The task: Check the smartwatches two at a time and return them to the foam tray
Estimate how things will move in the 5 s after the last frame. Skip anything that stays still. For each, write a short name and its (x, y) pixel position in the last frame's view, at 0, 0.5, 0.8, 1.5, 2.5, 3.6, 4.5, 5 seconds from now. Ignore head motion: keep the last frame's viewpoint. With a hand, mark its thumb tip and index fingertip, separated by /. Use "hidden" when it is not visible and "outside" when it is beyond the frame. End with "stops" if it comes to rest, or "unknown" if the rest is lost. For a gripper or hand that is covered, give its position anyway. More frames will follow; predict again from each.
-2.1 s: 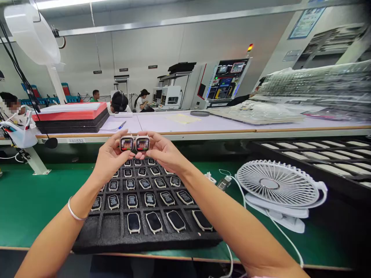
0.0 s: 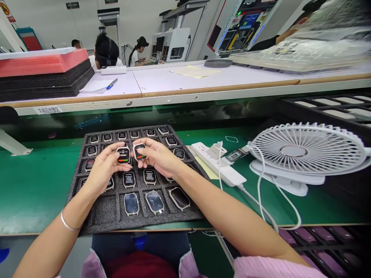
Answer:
silver square smartwatch: (123, 155) (120, 154) (101, 174) (79, 211) (77, 206) stops
silver square smartwatch: (140, 152) (136, 151) (129, 166) (106, 211) stops
silver square smartwatch: (132, 204) (132, 204) (132, 204) (132, 204) (128, 172) (116, 159) stops
silver square smartwatch: (155, 202) (155, 202) (155, 202) hidden (155, 174) (134, 158) (135, 160) (136, 161)
left hand: (122, 153)/(124, 144) (129, 160)/(122, 144) (106, 187)/(104, 165) (80, 201)/(78, 197) (136, 179)/(131, 170) (125, 163)/(121, 146) stops
right hand: (135, 151)/(134, 145) (138, 157)/(131, 143) (127, 180)/(121, 158) (126, 200)/(121, 181) (151, 180)/(154, 177) (137, 161)/(127, 150) (140, 163)/(128, 151) (141, 164)/(129, 151)

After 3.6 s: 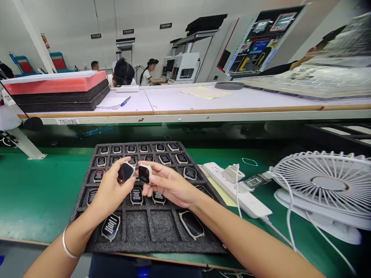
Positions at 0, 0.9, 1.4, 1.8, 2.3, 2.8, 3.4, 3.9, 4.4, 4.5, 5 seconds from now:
silver square smartwatch: (126, 172) (126, 174) (125, 174) (126, 175) (127, 175) (128, 176) (128, 176) (132, 172) (135, 175) stops
left hand: (135, 177)/(131, 159) (133, 179)/(131, 162) (133, 179)/(131, 162) (136, 180)/(132, 162) (137, 180)/(133, 162) (137, 181)/(134, 163) (138, 180)/(135, 164) (132, 165)/(132, 160) (137, 177)/(135, 167) stops
right hand: (148, 177)/(137, 164) (151, 180)/(139, 165) (152, 181)/(140, 166) (152, 181)/(140, 166) (153, 180)/(140, 165) (153, 182)/(142, 166) (152, 183)/(141, 168) (153, 163)/(145, 159) (150, 175)/(147, 163) (150, 175)/(147, 164) (150, 178)/(147, 164)

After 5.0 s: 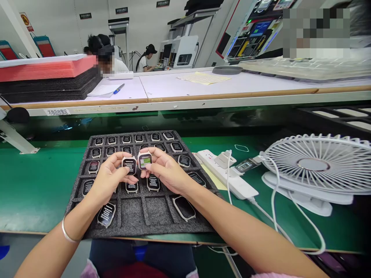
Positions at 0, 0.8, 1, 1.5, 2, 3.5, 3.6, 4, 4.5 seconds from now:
silver square smartwatch: (129, 165) (130, 165) (131, 166) (129, 166) (130, 165) hidden hidden (148, 269) hidden
silver square smartwatch: (145, 161) (147, 162) (147, 162) (146, 163) (145, 162) hidden hidden (238, 182) (244, 195)
left hand: (133, 168)/(130, 158) (130, 160)/(130, 156) (131, 165)/(131, 157) stops
right hand: (144, 167)/(141, 153) (144, 159)/(141, 155) (143, 163)/(142, 155) (144, 168)/(141, 156) (144, 166)/(140, 155) unknown

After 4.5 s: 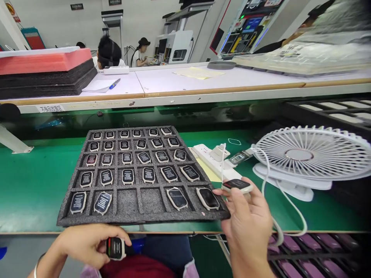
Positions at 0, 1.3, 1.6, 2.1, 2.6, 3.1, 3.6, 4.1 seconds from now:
silver square smartwatch: hidden (128, 132) (127, 136) (130, 135) (130, 135) (132, 136) stops
silver square smartwatch: (237, 185) (151, 124) (144, 135) (147, 131) stops
right hand: (231, 185)/(239, 177) (157, 118)/(147, 114) (147, 133)/(140, 125) (150, 142)/(144, 124) (150, 142)/(144, 124) (147, 143)/(143, 124) (147, 138)/(145, 127) (147, 135)/(145, 126)

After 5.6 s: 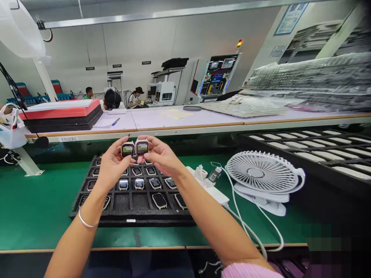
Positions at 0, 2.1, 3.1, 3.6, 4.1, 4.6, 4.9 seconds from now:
silver square smartwatch: (128, 149) (115, 198) (126, 199) (122, 201) stops
silver square smartwatch: (142, 148) (188, 211) (139, 200) stops
silver square smartwatch: (159, 201) (159, 201) (162, 201) (163, 202) (152, 185) (125, 159) (126, 160)
silver square smartwatch: (180, 201) (180, 201) (180, 201) (184, 203) (180, 201) (134, 159) (136, 158)
left hand: (135, 156)/(128, 137) (102, 202)/(112, 190) (123, 206)/(126, 191) (165, 202)/(156, 197) (157, 190)/(150, 184) (132, 161)/(127, 150) (131, 160)/(127, 150)
right hand: (142, 156)/(138, 139) (194, 192)/(171, 202) (139, 209)/(134, 193) (182, 197)/(186, 197) (178, 201)/(174, 195) (136, 160)/(133, 154) (138, 162)/(135, 152)

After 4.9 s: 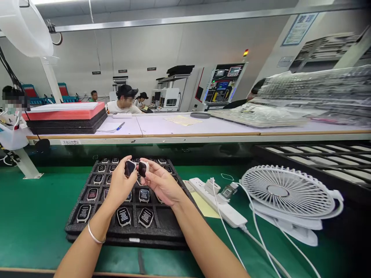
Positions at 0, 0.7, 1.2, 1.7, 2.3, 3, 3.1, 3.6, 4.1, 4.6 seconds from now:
left hand: (136, 169)/(132, 157) (136, 175)/(130, 163) (136, 176)/(130, 163) (135, 176)/(130, 163) (137, 177)/(132, 163) (138, 178)/(132, 163) (138, 178)/(132, 163) (137, 177)/(132, 163) (139, 177)/(132, 163) (135, 173)/(133, 164)

